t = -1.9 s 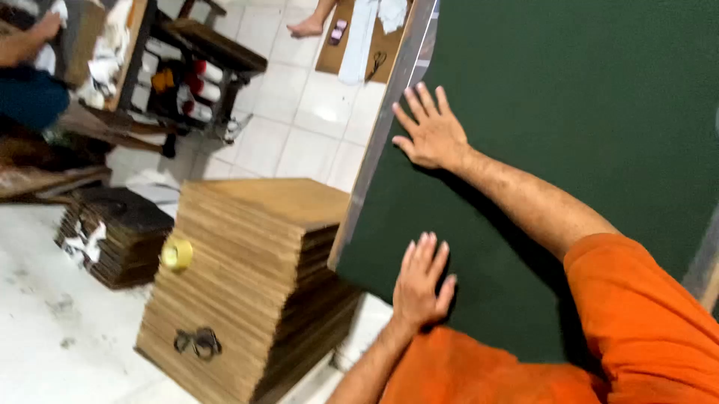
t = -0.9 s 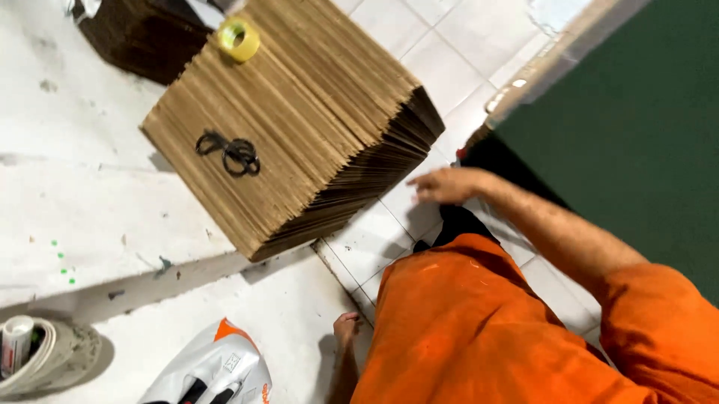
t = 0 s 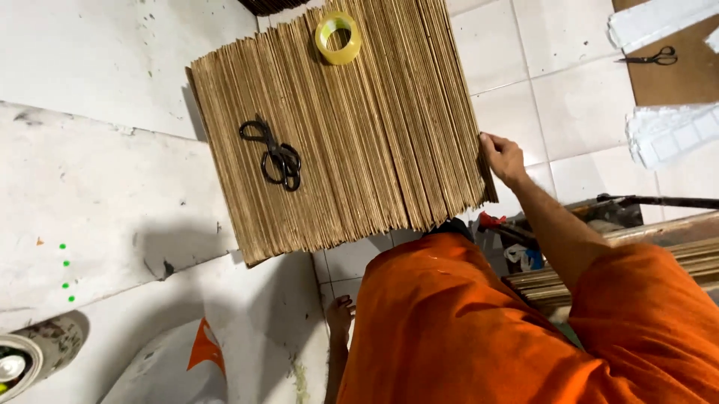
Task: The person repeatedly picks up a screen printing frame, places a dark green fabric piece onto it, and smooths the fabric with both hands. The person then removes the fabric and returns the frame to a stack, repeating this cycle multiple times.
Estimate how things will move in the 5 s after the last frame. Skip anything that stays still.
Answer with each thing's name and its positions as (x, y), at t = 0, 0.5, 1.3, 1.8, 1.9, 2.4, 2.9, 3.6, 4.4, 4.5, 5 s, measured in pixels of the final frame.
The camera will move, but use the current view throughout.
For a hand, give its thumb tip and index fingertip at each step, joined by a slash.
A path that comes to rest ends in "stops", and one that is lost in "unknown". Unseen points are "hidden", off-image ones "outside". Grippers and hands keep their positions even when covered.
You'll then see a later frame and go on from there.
black gridded printing board: (470, 107) (474, 86) (636, 172) (578, 268) (609, 297) outside outside outside outside outside outside
left hand: (341, 295)/(349, 297) (343, 274)/(347, 268) (393, 261)/(413, 260) (363, 239)/(360, 255) (369, 244)/(372, 248) (581, 300)/(561, 299) (641, 349)/(640, 311) (665, 340)/(613, 309) (654, 370)/(677, 355) outside outside
right hand: (482, 135)/(485, 135) (493, 132)/(491, 114) (684, 295)/(708, 344) outside outside outside outside outside outside outside outside

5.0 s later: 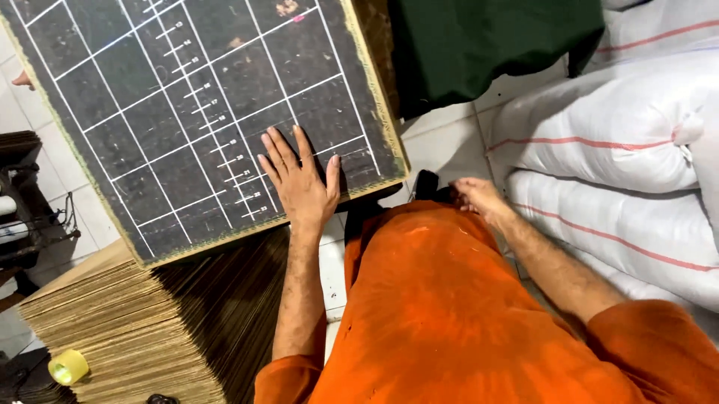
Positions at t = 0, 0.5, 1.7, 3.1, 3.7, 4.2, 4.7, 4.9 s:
black gridded printing board: (197, 84) (197, 63) (279, 151) (207, 57) stops
dark green fabric shirt panel: (494, 45) (494, 45) outside outside (497, 13) outside outside outside
left hand: (337, 155)/(296, 126) (346, 160)/(302, 124) (336, 157)/(313, 148) (358, 284)/(361, 288) (331, 249)/(332, 251) (448, 151)/(450, 126) (416, 65)/(406, 39) (438, 89)/(428, 67)
right hand: (456, 183)/(454, 182) (412, 134)/(416, 102) (434, 97)/(421, 92) (443, 90)/(440, 88) (436, 97)/(433, 93) (461, 59)/(460, 63) (458, 101)/(453, 83) (443, 113)/(438, 83)

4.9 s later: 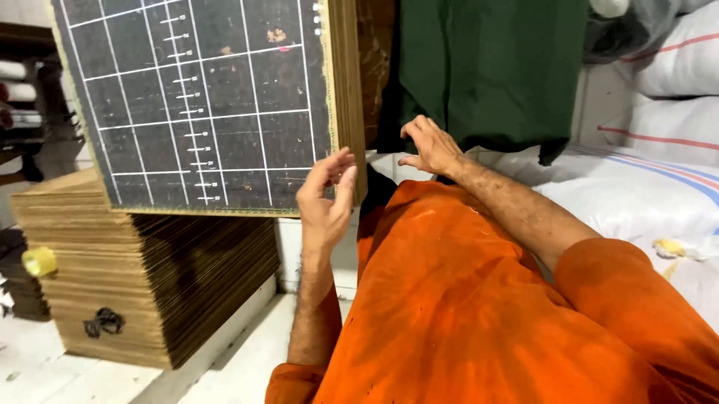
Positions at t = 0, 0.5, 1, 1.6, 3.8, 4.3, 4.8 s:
dark green fabric shirt panel: (489, 67) (457, 80) (437, 96) (478, 62) outside outside outside
left hand: (352, 169)/(347, 148) (308, 187)/(311, 170) (293, 185)/(303, 173) (423, 127)/(420, 134) outside outside outside
right hand: (402, 163)/(404, 136) (404, 141)/(405, 134) (416, 142)/(420, 132) (416, 146)/(434, 132) (487, 239)/(489, 216) unknown

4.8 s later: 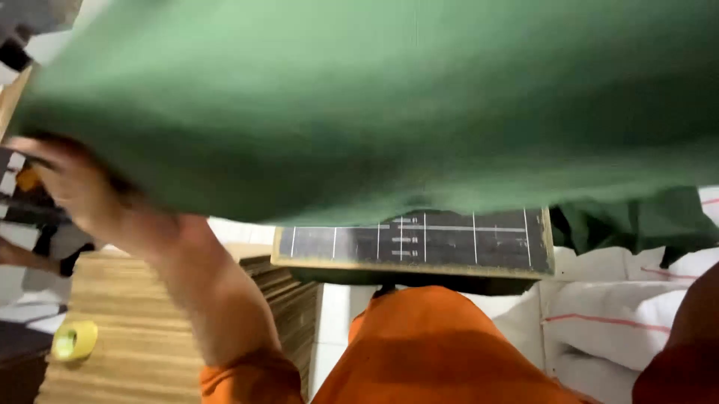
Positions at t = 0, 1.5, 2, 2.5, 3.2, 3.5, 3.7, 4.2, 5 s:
dark green fabric shirt panel: (393, 101) (414, 53) (414, 97) (411, 108) (410, 126) (409, 140) (409, 141) (409, 157) (410, 159)
left hand: (95, 154)/(56, 142) (307, 91)/(309, 76) (298, 182)/(299, 166) (291, 217)/(291, 200) (288, 246)/(287, 227) (285, 262)/(282, 244) (281, 269)/(276, 248) (277, 279)/(260, 263) (280, 286)/(263, 270)
right hand: (704, 71)/(712, 69) (523, 80)/(514, 53) (539, 178)/(527, 156) (537, 232)/(527, 203) (545, 260)/(535, 232) (542, 271)/(536, 250) (541, 283)/(566, 253) (538, 302)/(549, 281) (533, 307)/(539, 296)

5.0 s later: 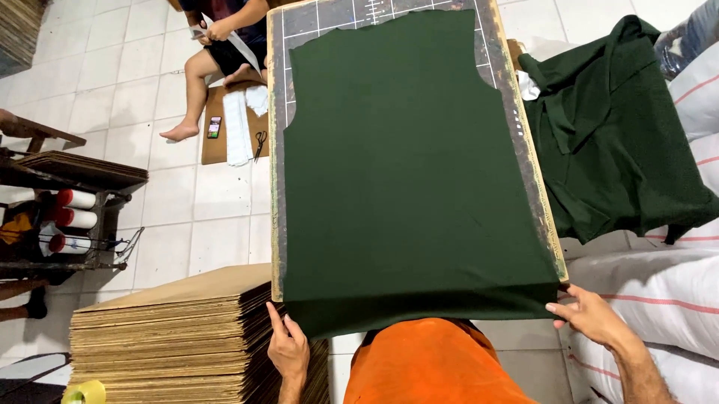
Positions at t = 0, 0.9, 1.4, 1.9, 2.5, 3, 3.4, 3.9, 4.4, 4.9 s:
dark green fabric shirt panel: (401, 166) (407, 160) (407, 174) (419, 179) (403, 166) (401, 163) (402, 155) (406, 159) (402, 166) (405, 153)
left hand: (287, 319)/(267, 305) (244, 273)/(245, 276) (296, 254)/(288, 254) (326, 243)/(297, 225) (358, 196)/(331, 173) (466, 128)/(445, 97) (506, 131)/(512, 101) (526, 267)/(548, 236) (471, 258)/(493, 236) (353, 236)/(331, 215)
right hand: (548, 306)/(552, 291) (575, 245)/(576, 240) (538, 231)/(545, 231) (553, 230)/(558, 227) (544, 212)/(559, 200) (497, 92)/(507, 92) (515, 111)/(534, 91) (548, 277)/(597, 247) (543, 201)/(560, 182) (488, 94)/(503, 88)

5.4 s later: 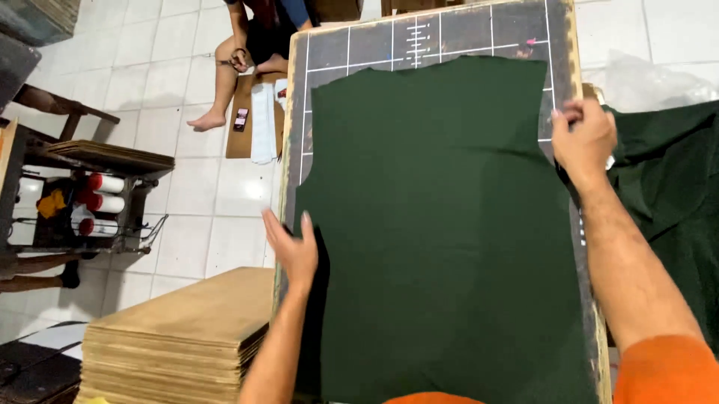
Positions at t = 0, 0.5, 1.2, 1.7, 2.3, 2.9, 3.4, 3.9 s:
dark green fabric shirt panel: (438, 230) (437, 231) (445, 225) (446, 210) (421, 211) (416, 213) (431, 205) (451, 215)
left hand: (307, 216)/(269, 207) (313, 83)/(305, 89) (355, 95)/(336, 89) (411, 210)/(388, 174) (347, 288)/(314, 259) (377, 318)/(343, 285) outside outside
right hand: (559, 112)/(567, 106) (537, 59)/(551, 56) (515, 62)/(533, 37) (420, 125)/(437, 87) (480, 181)/(521, 148) (487, 393)/(506, 346) outside/(481, 379) outside/(427, 398)

